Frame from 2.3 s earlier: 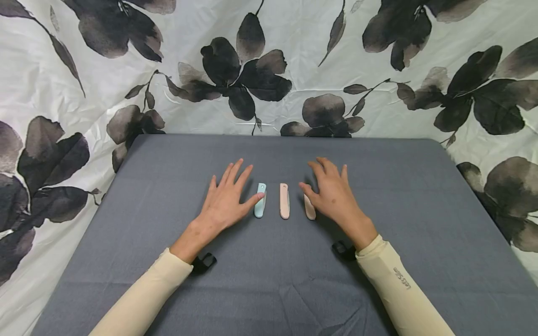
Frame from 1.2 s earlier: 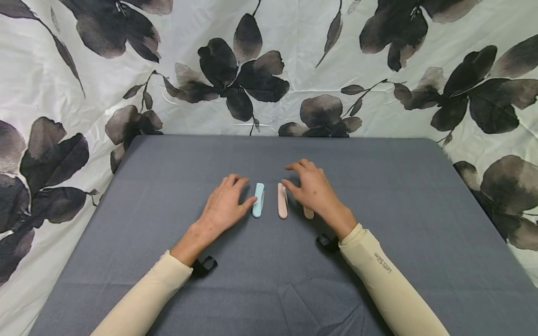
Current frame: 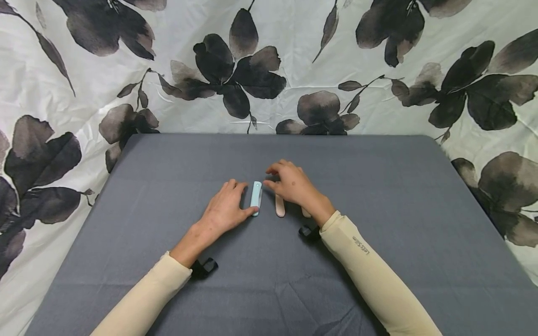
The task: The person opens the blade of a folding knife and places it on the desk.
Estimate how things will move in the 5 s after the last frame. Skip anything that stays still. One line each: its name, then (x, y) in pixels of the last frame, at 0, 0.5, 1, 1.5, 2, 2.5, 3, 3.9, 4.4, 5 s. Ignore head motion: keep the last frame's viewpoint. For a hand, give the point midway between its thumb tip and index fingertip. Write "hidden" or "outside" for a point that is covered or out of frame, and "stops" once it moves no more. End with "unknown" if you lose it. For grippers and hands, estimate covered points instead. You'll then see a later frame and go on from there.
light blue folding knife: (256, 199) (256, 199) (255, 197) (255, 197) (253, 193) (252, 186) stops
left hand: (259, 198) (261, 199) (261, 202) (261, 204) (258, 201) (257, 192) (258, 190) (257, 183) (257, 185) (256, 188)
right hand: (270, 178) (266, 180) (263, 184) (263, 186) (263, 183) (263, 174) (261, 174) (260, 173) (263, 175) (263, 177)

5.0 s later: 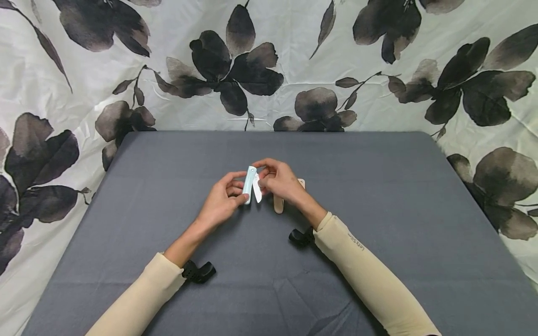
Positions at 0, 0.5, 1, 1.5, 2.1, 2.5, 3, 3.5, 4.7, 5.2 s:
right hand: (261, 175) (259, 175) (260, 177) (263, 178) (266, 175) (268, 176) (271, 176) (271, 176) (271, 174) (278, 166)

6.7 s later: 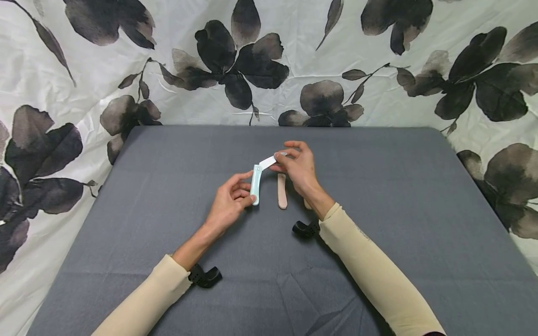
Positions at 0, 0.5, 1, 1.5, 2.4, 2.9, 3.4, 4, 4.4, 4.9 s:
light blue folding knife: (256, 181) (255, 173) (257, 174) (259, 175) (262, 178) (261, 178) (257, 177) (252, 183) (249, 184) (245, 184)
left hand: (261, 185) (260, 180) (263, 183) (264, 184) (266, 189) (266, 188) (262, 189) (258, 199) (256, 198) (251, 200)
right hand: (286, 149) (285, 143) (283, 142) (282, 142) (275, 145) (273, 145) (270, 150) (265, 157) (263, 156) (259, 160)

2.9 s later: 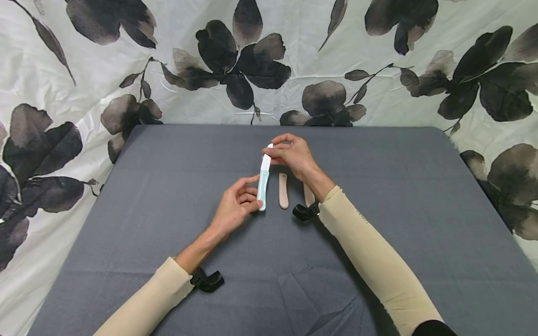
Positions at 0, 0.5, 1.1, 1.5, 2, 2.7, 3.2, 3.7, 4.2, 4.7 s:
light blue folding knife: (263, 183) (259, 182) (253, 189) (251, 189) (246, 188) (244, 188) (244, 190) (254, 181) stops
left hand: (268, 189) (264, 191) (259, 200) (257, 199) (252, 201) (251, 203) (252, 199) (268, 194) (279, 197) (283, 197)
right hand: (274, 146) (272, 151) (266, 158) (264, 157) (260, 161) (258, 166) (263, 162) (275, 154) (284, 159) (290, 167)

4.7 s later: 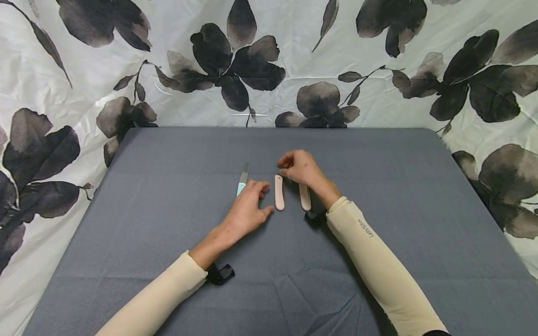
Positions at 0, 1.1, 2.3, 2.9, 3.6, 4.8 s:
pink folding knife: (279, 192) (279, 191) (272, 178) stops
left hand: (278, 197) (287, 197) (279, 185) (277, 184) stops

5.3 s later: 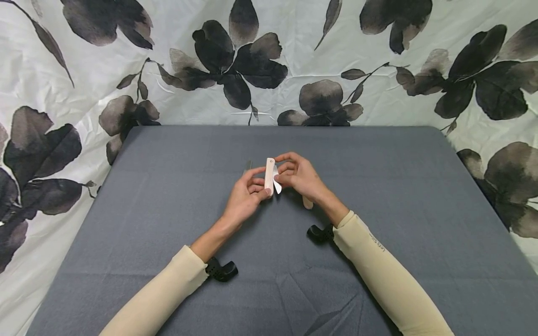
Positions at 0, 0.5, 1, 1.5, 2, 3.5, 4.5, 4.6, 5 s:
left hand: (275, 180) (276, 180) (275, 182) (273, 178) (273, 180) (276, 188) (279, 191) stops
right hand: (280, 169) (283, 170) (287, 171) (287, 170) (289, 170) (302, 158) (301, 150) (301, 148) (298, 147)

